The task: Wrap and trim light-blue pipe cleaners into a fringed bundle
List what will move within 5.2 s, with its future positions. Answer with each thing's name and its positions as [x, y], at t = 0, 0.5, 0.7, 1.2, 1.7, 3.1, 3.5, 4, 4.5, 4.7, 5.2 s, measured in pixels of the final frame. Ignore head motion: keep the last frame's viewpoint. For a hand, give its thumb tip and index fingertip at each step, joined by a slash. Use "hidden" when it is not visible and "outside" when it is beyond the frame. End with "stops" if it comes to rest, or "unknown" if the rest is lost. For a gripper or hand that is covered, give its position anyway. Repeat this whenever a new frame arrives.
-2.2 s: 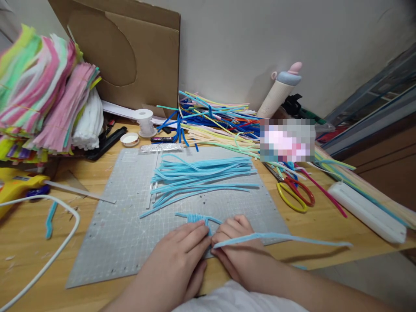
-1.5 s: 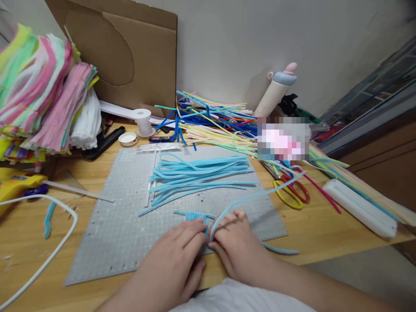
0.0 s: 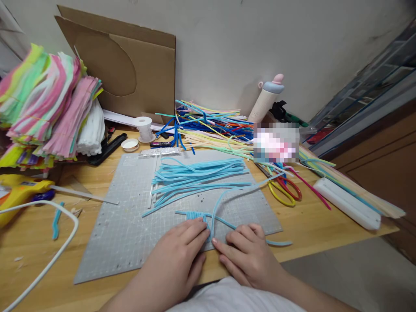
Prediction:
long light-blue pipe cleaner strand: [244, 191] [243, 190] [243, 190] [241, 187] [242, 186] [240, 182] stops
right hand: [223, 254]/[214, 242] [220, 254]/[212, 242] [220, 254]/[212, 242] [224, 233]/[218, 234] [213, 215]/[213, 217] [215, 214]/[204, 213] [223, 220]/[216, 219] [252, 245]/[241, 239] [252, 239]/[247, 218] [236, 230]/[224, 211] [211, 216]/[203, 207]

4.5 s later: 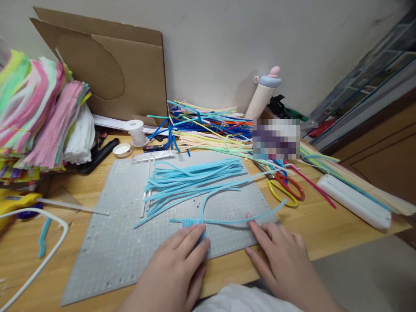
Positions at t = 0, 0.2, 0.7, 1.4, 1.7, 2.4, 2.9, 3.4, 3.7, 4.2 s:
right hand: [252, 247]/[246, 224] [234, 239]/[221, 218] [208, 223]/[199, 214] [207, 219]/[200, 218] [212, 222]/[199, 218] [226, 246]/[198, 222] [232, 227]/[231, 227] [209, 222]/[207, 221] [205, 223]/[201, 217] [205, 218]/[208, 218]

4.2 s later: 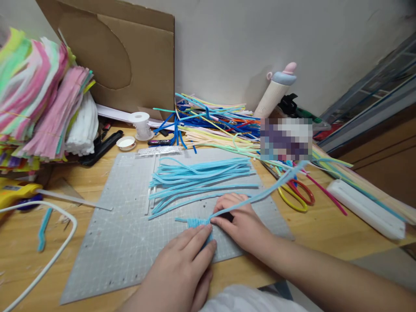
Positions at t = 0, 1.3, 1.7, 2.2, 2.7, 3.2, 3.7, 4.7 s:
light-blue fringed pipe cleaner bundle: [198, 224] [198, 224] [205, 230] [204, 234] [205, 242] [205, 237] [205, 234] [194, 225]
long light-blue pipe cleaner strand: hidden [302, 253] [307, 252] [306, 235] [282, 213] [284, 217] [284, 221] [250, 246]
left hand: [202, 268]/[218, 246] [202, 268]/[219, 245] [204, 248]/[209, 244] [212, 222]/[211, 222] [214, 224]/[211, 230] [212, 218]/[210, 222] [210, 215]/[208, 215] [199, 205]/[194, 205]
right hand: [212, 218]/[215, 218] [214, 219]/[213, 220] [213, 220]/[213, 221] [222, 221]/[217, 221] [218, 227]/[212, 222] [218, 223]/[216, 223] [214, 221]/[212, 218] [216, 226]/[213, 230]

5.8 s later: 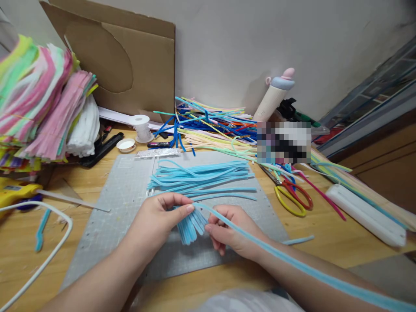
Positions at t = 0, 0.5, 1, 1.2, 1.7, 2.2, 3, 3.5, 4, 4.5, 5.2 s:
light-blue fringed pipe cleaner bundle: [190, 225] [190, 222] [195, 201] [187, 205] [183, 204] [181, 204] [182, 206] [179, 204] [178, 203] [185, 208] [165, 193]
long light-blue pipe cleaner strand: [286, 243] [288, 245] [238, 250] [231, 250] [229, 249] [230, 252] [230, 259] [230, 259] [228, 257] [235, 264] [259, 261]
left hand: [196, 205]/[192, 206] [195, 202]/[189, 202] [187, 192]/[178, 179] [207, 206]/[211, 210] [203, 205]/[206, 209] [201, 204]/[202, 202] [199, 207]/[199, 210] [198, 204]/[197, 205] [198, 203]/[199, 196] [201, 210]/[200, 214] [185, 190]/[184, 182]
right hand: [203, 228]/[211, 230] [202, 226]/[205, 226] [212, 209]/[213, 213] [205, 216]/[208, 223] [203, 214]/[206, 223] [203, 217]/[204, 222] [202, 217]/[202, 220] [200, 214]/[200, 218] [198, 217]/[202, 222] [198, 217]/[203, 222] [214, 246]/[200, 225]

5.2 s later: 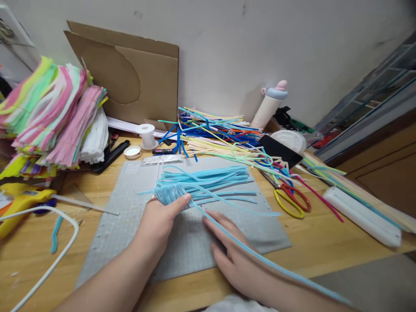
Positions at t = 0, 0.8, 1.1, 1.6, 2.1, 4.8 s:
light-blue fringed pipe cleaner bundle: [172, 195] [181, 204] [181, 203] [179, 203] [180, 202] [204, 219]
long light-blue pipe cleaner strand: [260, 258] [257, 255] [258, 253] [258, 254] [249, 266] [268, 236]
left hand: [191, 192]/[189, 185] [201, 205]/[203, 200] [200, 204]/[201, 194] [197, 202]/[196, 205] [198, 200]/[200, 204] [200, 231]/[204, 236]
right hand: [218, 246]/[205, 226] [207, 223]/[198, 225] [207, 224]/[199, 224] [207, 209]/[203, 214] [200, 216]/[203, 218] unknown

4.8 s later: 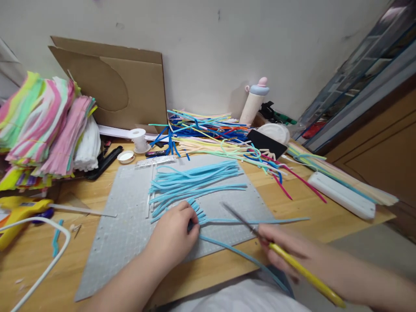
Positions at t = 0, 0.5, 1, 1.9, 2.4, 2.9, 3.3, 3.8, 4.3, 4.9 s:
light-blue fringed pipe cleaner bundle: [197, 212] [196, 212] [196, 213] [195, 212] [196, 213] [196, 212] [183, 210] [174, 211] [174, 211] hidden
scissors with yellow and red handles: hidden [239, 255] [223, 264] [214, 263] [224, 269] [253, 244] [261, 255] [258, 253] [245, 243] [241, 231]
long light-blue pipe cleaner strand: [257, 222] [256, 217] [248, 207] [251, 203] [253, 213] [261, 216] [261, 216] [242, 192] [240, 186] [234, 184]
left hand: [194, 224]/[198, 228] [194, 223]/[197, 229] [194, 223]/[196, 229] [194, 224]/[195, 230] [195, 225]/[196, 229] [194, 222]/[196, 224] [211, 224]/[213, 225] [212, 213]/[212, 218] [211, 212]/[212, 218] [204, 205]/[205, 210]

